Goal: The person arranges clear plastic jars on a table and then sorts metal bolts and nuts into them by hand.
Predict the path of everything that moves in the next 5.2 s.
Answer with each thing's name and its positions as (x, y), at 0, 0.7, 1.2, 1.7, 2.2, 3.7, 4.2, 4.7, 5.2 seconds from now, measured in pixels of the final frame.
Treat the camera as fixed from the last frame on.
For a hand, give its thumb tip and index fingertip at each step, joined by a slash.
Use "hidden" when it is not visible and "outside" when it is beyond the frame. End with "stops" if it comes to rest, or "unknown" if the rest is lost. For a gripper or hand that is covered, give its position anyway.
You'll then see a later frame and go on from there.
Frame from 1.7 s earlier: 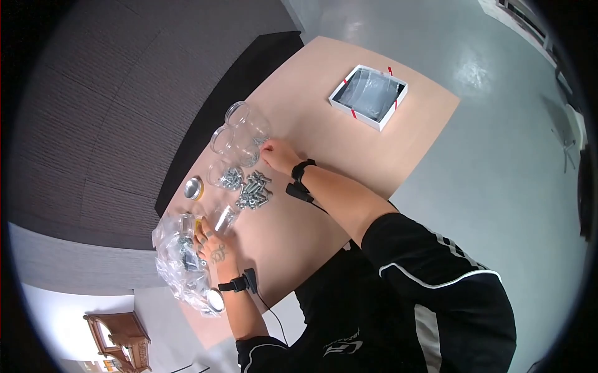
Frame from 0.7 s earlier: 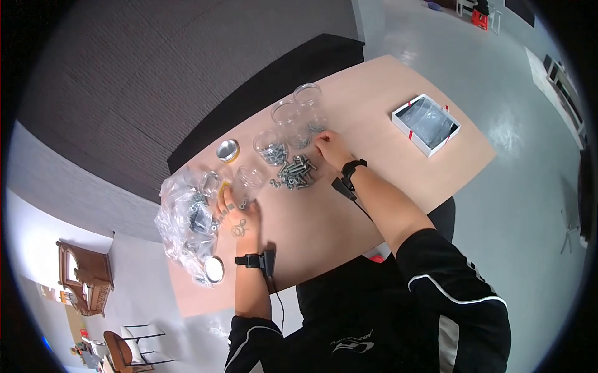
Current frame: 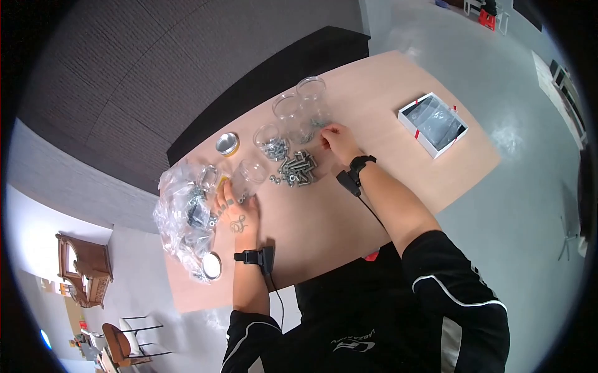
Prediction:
tall clear plastic jar: (248, 179) (249, 181) (246, 182) (239, 188) (239, 187) (258, 170) (241, 165) (236, 168) (237, 162)
left hand: (252, 199)/(227, 179) (252, 199)/(227, 182) (250, 200)/(224, 183) (255, 197)/(221, 188) (259, 194)/(228, 189) (250, 182)/(261, 159) (244, 186)/(223, 160) (255, 175)/(227, 173) (259, 172)/(228, 173)

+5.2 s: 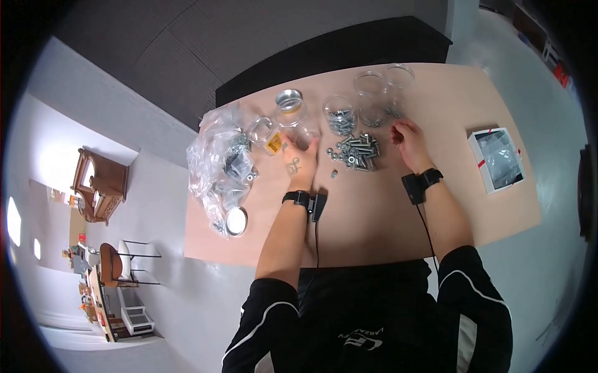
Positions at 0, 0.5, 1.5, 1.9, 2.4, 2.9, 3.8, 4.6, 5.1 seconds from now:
short clear plastic jar: (340, 115) (340, 115) (340, 115) (340, 115) (339, 114) (338, 115) (340, 116) (353, 126) (344, 141)
left hand: (318, 140)/(284, 131) (314, 144)/(278, 134) (307, 151)/(281, 141) (318, 151)/(302, 138) (357, 126)/(317, 107) (353, 125)/(325, 107) (353, 126)/(326, 109) (352, 136)/(345, 100) (345, 151)/(352, 115)

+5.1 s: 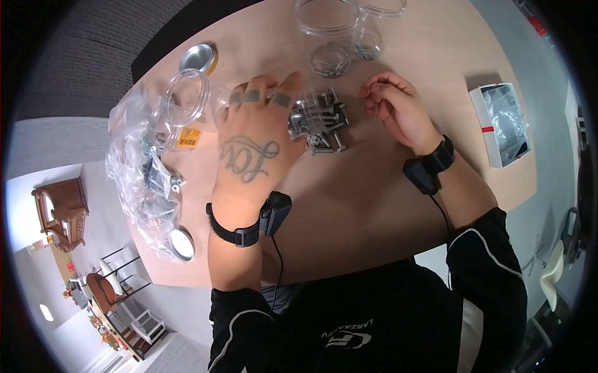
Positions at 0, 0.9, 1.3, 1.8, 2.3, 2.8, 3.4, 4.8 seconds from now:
short clear plastic jar: (289, 112) (282, 125) (288, 122) (282, 125) (266, 131) (274, 129) (284, 134) (252, 54)
left hand: (294, 135)/(298, 73) (282, 145)/(282, 92) (287, 144)/(287, 91) (279, 145)/(284, 95) (261, 160)/(258, 101) (269, 159)/(268, 98) (278, 163)/(278, 109) (290, 71)/(230, 56)

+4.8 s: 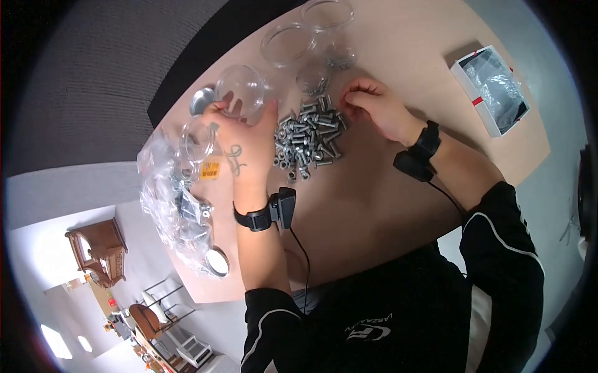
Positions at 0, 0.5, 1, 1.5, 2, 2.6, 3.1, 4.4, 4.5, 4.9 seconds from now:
short clear plastic jar: (240, 95) (251, 82) stops
large clear plastic jar: (297, 59) (297, 59) (296, 58) (285, 69) (324, 91) (321, 87) (301, 82) (296, 60) (292, 61) (277, 75)
handful of thin metal screws: (314, 83) (314, 83) (317, 84) (320, 84) (359, 98) (332, 90) (295, 116) hidden hidden hidden
left hand: (273, 101)/(223, 101) (277, 90)/(228, 83) (325, 67)/(246, 38) (314, 74)/(235, 55) (322, 112)/(262, 86) (256, 116)/(274, 102) (257, 118)/(265, 111) (308, 128)/(300, 119) (309, 132)/(300, 119) (301, 131)/(260, 94)
right hand: (346, 96)/(341, 97) (346, 98)/(341, 99) (346, 98)/(342, 100) (347, 93)/(343, 94) (364, 66)/(337, 69) (329, 82)/(318, 33) (312, 82)/(298, 16) (334, 49)/(312, 75) (332, 51)/(310, 79) (327, 67)/(309, 74)

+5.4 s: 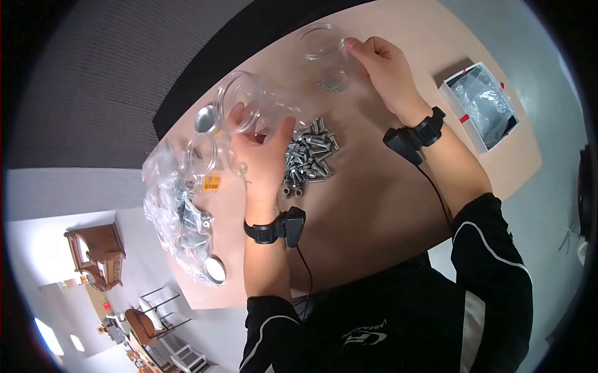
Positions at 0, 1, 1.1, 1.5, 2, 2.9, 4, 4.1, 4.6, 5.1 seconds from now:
large clear plastic jar: (261, 108) (288, 63) (289, 61) (291, 62) stops
tall clear plastic jar: (325, 57) (331, 51) (334, 40) (306, 46) (289, 148) (274, 147) (299, 75) (301, 66) (331, 13) (338, 7)
handful of small metal screws: (331, 86) (337, 74) (342, 66) (320, 99) (317, 144) (277, 160) (265, 155) (265, 154) hidden hidden
left hand: (292, 119)/(247, 104) (312, 80)/(264, 68) (316, 79)/(266, 65) (259, 128)/(244, 108) (250, 143)/(253, 126) (258, 143)/(272, 131) (236, 151)/(252, 154) (237, 151)/(253, 151) (235, 149)/(252, 146) (242, 142)/(258, 134)
right hand: (347, 45)/(362, 64) (333, 82)/(349, 43) (335, 72)/(355, 34) (325, 89)/(324, 31) (313, 170)/(298, 120) (308, 157)/(296, 70) (346, 49)/(334, 30) (356, 39)/(337, 34) (383, 19)/(351, 33) (395, 23)/(338, 34)

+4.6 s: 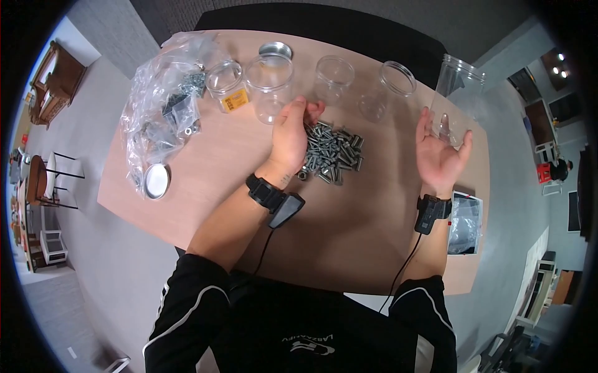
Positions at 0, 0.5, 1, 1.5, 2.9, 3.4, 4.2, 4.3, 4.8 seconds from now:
tall clear plastic jar: (455, 99) (462, 101) (449, 118) (425, 117) stops
left hand: (297, 98)/(312, 109) (307, 99)/(319, 106) (312, 98)/(320, 108) (319, 102)/(322, 112) (326, 130)/(322, 115) (327, 148)/(329, 120) (324, 140)/(325, 120) stops
right hand: (472, 132)/(446, 117) (475, 140)/(439, 109) (428, 128)/(429, 115) (400, 135)/(428, 122) (370, 141)/(373, 132) (362, 142)/(369, 132) (348, 161)/(363, 131) (348, 162)/(362, 130) (354, 152)/(361, 136)

